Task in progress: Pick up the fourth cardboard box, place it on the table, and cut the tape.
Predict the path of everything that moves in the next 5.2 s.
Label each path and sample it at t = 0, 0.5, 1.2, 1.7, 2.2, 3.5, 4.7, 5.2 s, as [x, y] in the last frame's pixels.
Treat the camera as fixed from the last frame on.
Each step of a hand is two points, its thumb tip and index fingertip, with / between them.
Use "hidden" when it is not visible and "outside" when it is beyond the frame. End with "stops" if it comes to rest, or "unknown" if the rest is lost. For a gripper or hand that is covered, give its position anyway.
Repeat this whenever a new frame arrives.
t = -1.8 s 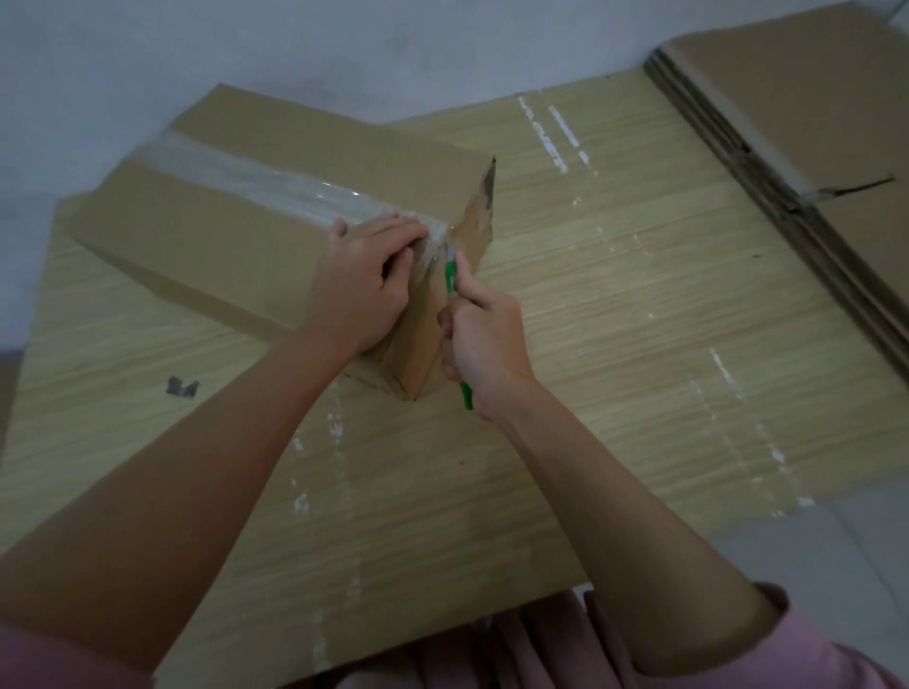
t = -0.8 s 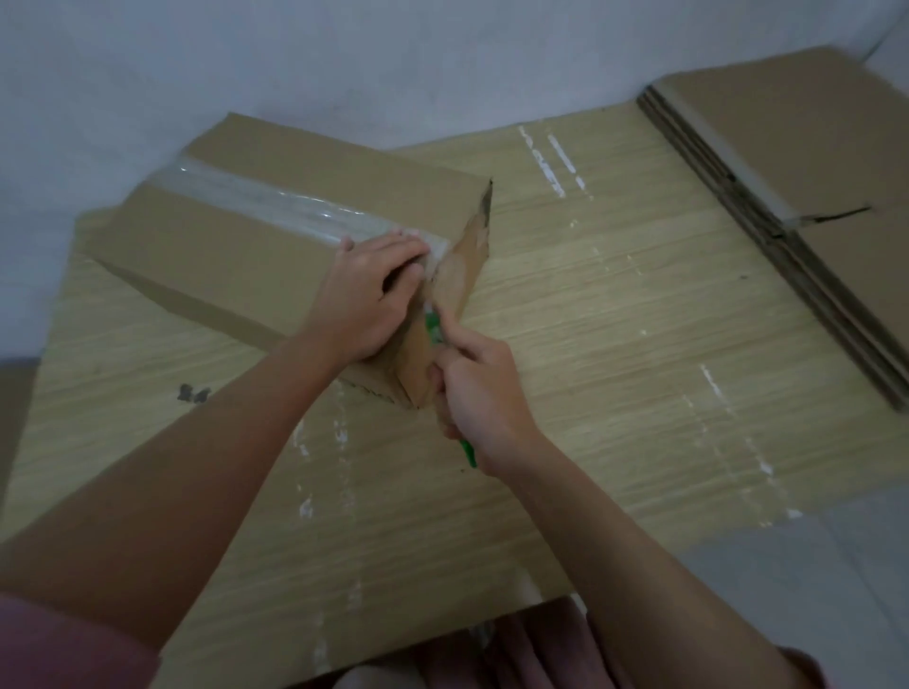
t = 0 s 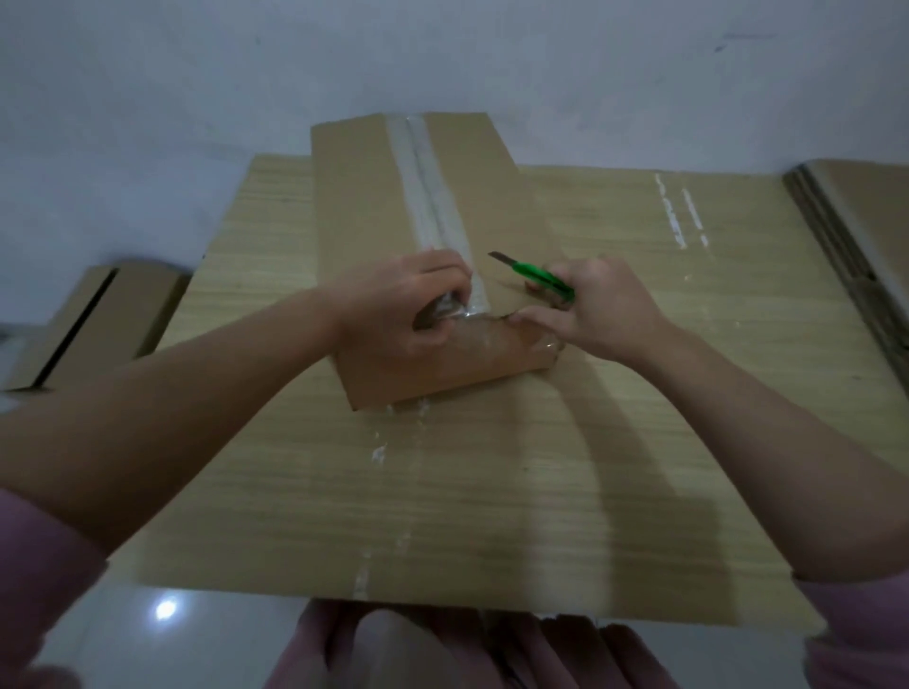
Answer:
taped cardboard box with green print: [433, 256] [438, 237] [447, 239] [449, 230] [435, 227] [427, 226] [473, 220] [472, 218]
green utility knife: [540, 277] [583, 254] [542, 320] [545, 304] [577, 269] [552, 244] [604, 324] [593, 319]
left hand: [452, 317]/[457, 303] [494, 316]/[502, 282] [491, 312]/[507, 281] [493, 282]/[492, 250] [463, 283]/[456, 275] [485, 252]/[464, 264] [548, 272]/[550, 230] [551, 272]/[552, 232]
right hand: [508, 307]/[549, 295] [545, 281]/[564, 262] [531, 310]/[539, 318] [530, 288]/[544, 300] [533, 279]/[577, 281] [528, 275]/[531, 233] [591, 301]/[599, 260] [581, 297]/[579, 259]

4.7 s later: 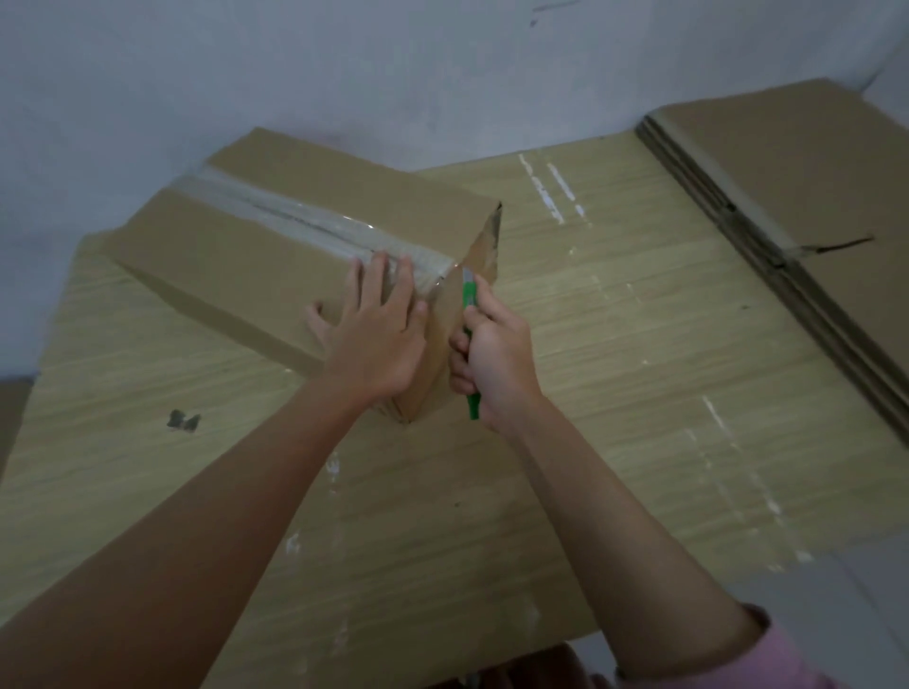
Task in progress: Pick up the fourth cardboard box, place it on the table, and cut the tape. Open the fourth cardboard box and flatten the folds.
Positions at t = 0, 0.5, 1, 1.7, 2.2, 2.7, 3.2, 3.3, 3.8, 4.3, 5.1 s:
taped cardboard box with green print: [315, 260] [314, 258] [315, 256] [345, 277] [337, 272] [335, 270] [340, 260] [341, 261] [344, 242] [334, 252] [231, 250]
green utility knife: [472, 341] [462, 339] [466, 348] [502, 271] [454, 273] [470, 256] [570, 332] [572, 330] [576, 361] stops
left hand: [414, 293]/[407, 247] [416, 293]/[409, 248] [420, 290]/[414, 249] [384, 347]/[369, 305] [391, 337]/[351, 336] [369, 321]/[341, 305] [398, 293]/[345, 265] [399, 295]/[354, 283] [346, 276]/[350, 233] [240, 319]/[197, 346] [306, 383]/[313, 291]
right hand: [467, 311]/[465, 265] [457, 309]/[446, 269] [458, 320]/[438, 281] [473, 302]/[500, 206] [428, 324]/[441, 253] [431, 316]/[448, 263] [577, 349]/[577, 308] [574, 344]/[583, 305] [458, 268]/[450, 207] [410, 265]/[475, 183] [444, 88]/[455, 102]

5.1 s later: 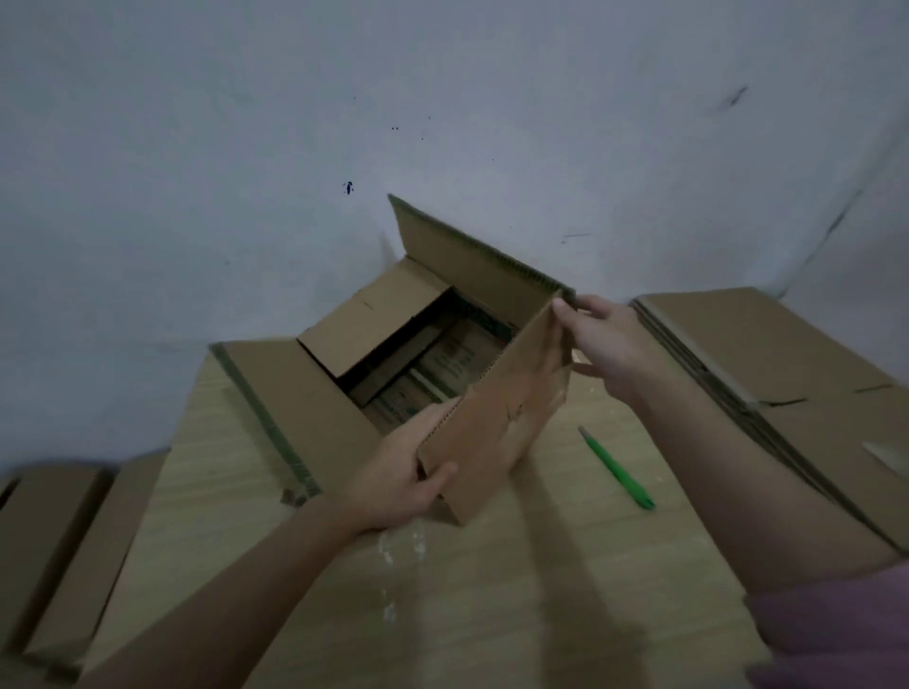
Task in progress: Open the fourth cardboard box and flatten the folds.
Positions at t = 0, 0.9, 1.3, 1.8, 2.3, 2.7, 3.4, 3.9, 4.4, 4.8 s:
taped cardboard box with green print: [419, 369] [403, 408] [411, 395] [341, 395] [311, 426] [327, 440] [338, 419] [304, 421] [335, 468] [375, 463]
left hand: [464, 458]/[476, 399] [325, 444]/[348, 394] [337, 453]/[356, 413] [163, 406]/[151, 399] [315, 353]/[259, 319] [374, 372]/[330, 321] [341, 399]/[357, 367] [322, 391]/[372, 359] [396, 429]/[465, 361] [465, 441]/[513, 384]
right hand: [555, 297]/[554, 301] [555, 365]/[535, 340] [566, 318]/[553, 295] [538, 324]/[490, 292] [439, 346]/[452, 304] [381, 436]/[396, 439] [432, 392]/[447, 367] [359, 403]/[373, 351] [448, 483]/[454, 501] [503, 299]/[493, 295]

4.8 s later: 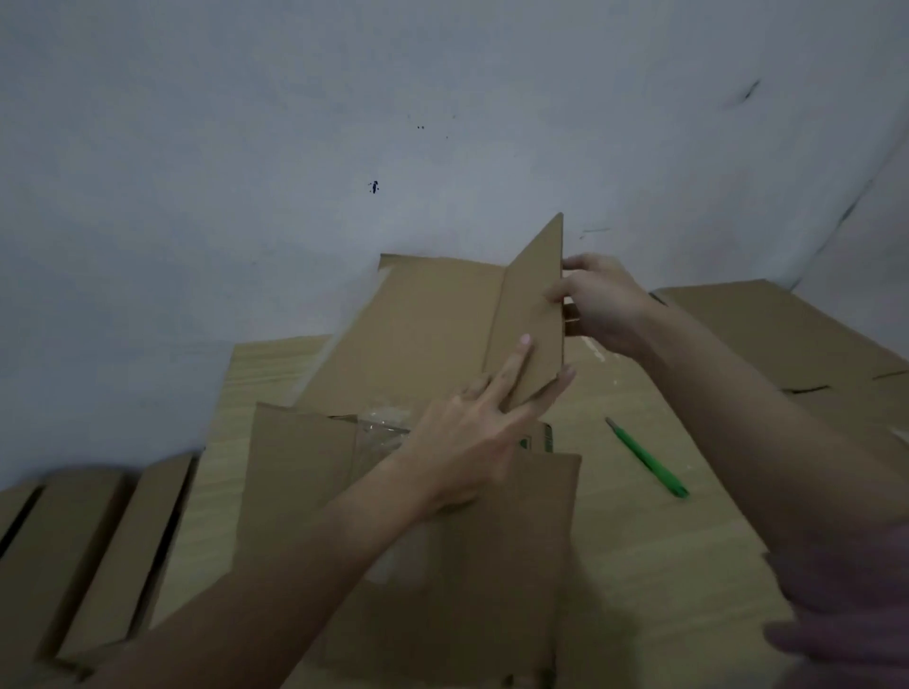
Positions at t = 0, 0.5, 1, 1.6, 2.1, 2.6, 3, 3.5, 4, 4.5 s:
taped cardboard box with green print: [426, 448] [439, 404] [432, 391] [438, 426] [439, 449] [450, 478] [449, 481] [445, 503] [534, 476] [816, 377]
left hand: [516, 423]/[564, 365] [381, 363]/[329, 342] [396, 370]/[343, 352] [406, 394]/[355, 373] [427, 441]/[404, 410] [399, 494]/[375, 450] [351, 482]/[301, 470] [337, 501]/[308, 480] [390, 418]/[377, 389] [659, 326]/[655, 323]
right hand: [543, 286]/[535, 282] [502, 327]/[520, 292] [448, 362]/[478, 325] [432, 387]/[459, 356] [435, 433]/[440, 406] [486, 475]/[500, 436] [510, 459]/[547, 435] [507, 473]/[562, 466] [667, 433]/[661, 443] outside

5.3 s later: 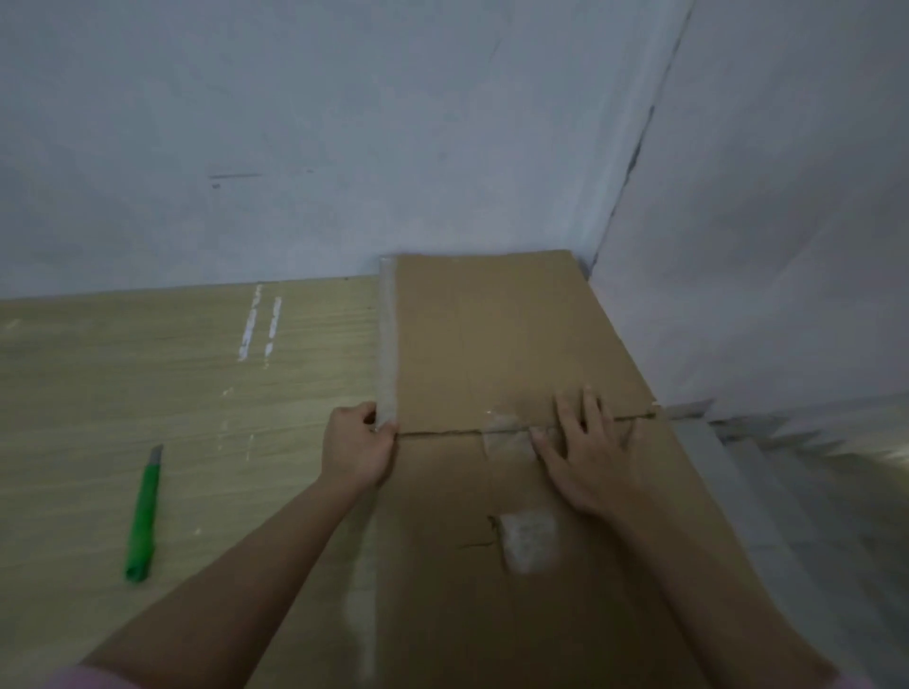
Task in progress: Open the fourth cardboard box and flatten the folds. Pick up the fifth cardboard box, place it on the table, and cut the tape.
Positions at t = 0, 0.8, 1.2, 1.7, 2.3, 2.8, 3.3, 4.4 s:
taped cardboard box with green print: [525, 448] [383, 386] stops
left hand: [390, 420]/[390, 423] [311, 372]/[305, 326] outside outside outside outside outside outside
right hand: [537, 426]/[560, 388] [417, 346]/[440, 309] [10, 306]/[57, 258] outside outside outside outside outside

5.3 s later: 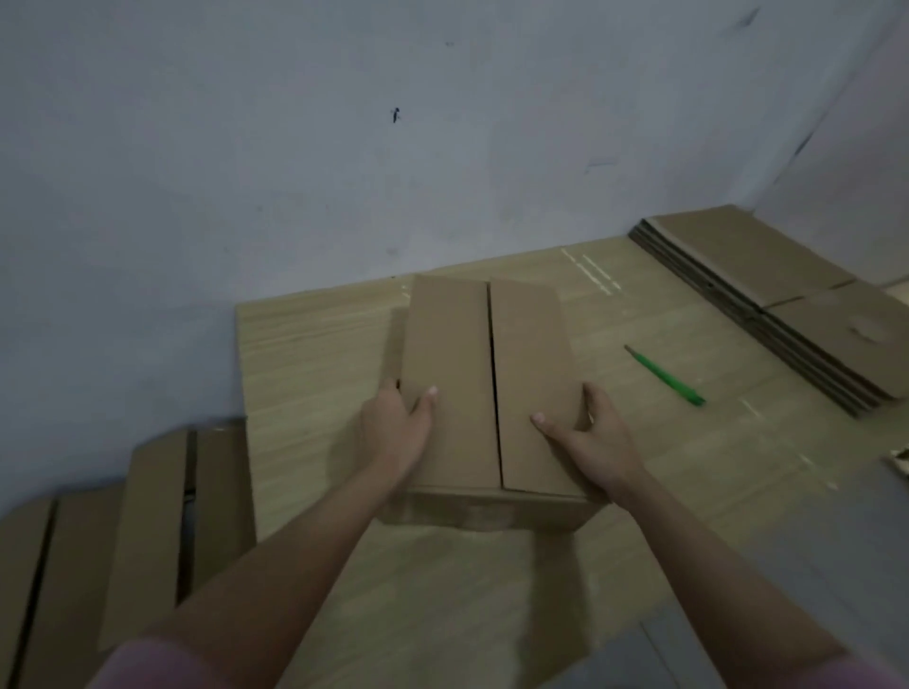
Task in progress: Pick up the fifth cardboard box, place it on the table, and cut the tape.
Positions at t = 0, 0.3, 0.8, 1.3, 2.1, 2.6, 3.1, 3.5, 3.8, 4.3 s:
green utility knife: [666, 376] [666, 376] [666, 376] [666, 376] [651, 268] [480, 282] [447, 291] [438, 291] [435, 291] [464, 309]
plain taped cardboard box: [493, 398] [518, 372] [521, 266] [514, 293] [560, 329] [544, 354] [538, 344] [536, 344] [539, 350] [546, 353]
left hand: [430, 385]/[401, 384] [454, 368]/[421, 371] [450, 334]/[433, 316] [537, 310]/[522, 294] [602, 382]/[539, 337] [429, 298]/[404, 281] [427, 293]/[405, 286] [427, 294]/[412, 291] stops
right hand: [530, 417]/[572, 382] [573, 401]/[557, 416] [563, 294]/[595, 283] [556, 383]/[558, 326] [650, 284]/[642, 271] [487, 288]/[468, 284] [459, 295]/[429, 298] [450, 296]/[425, 283] [446, 294]/[422, 280] [474, 313]/[451, 302]

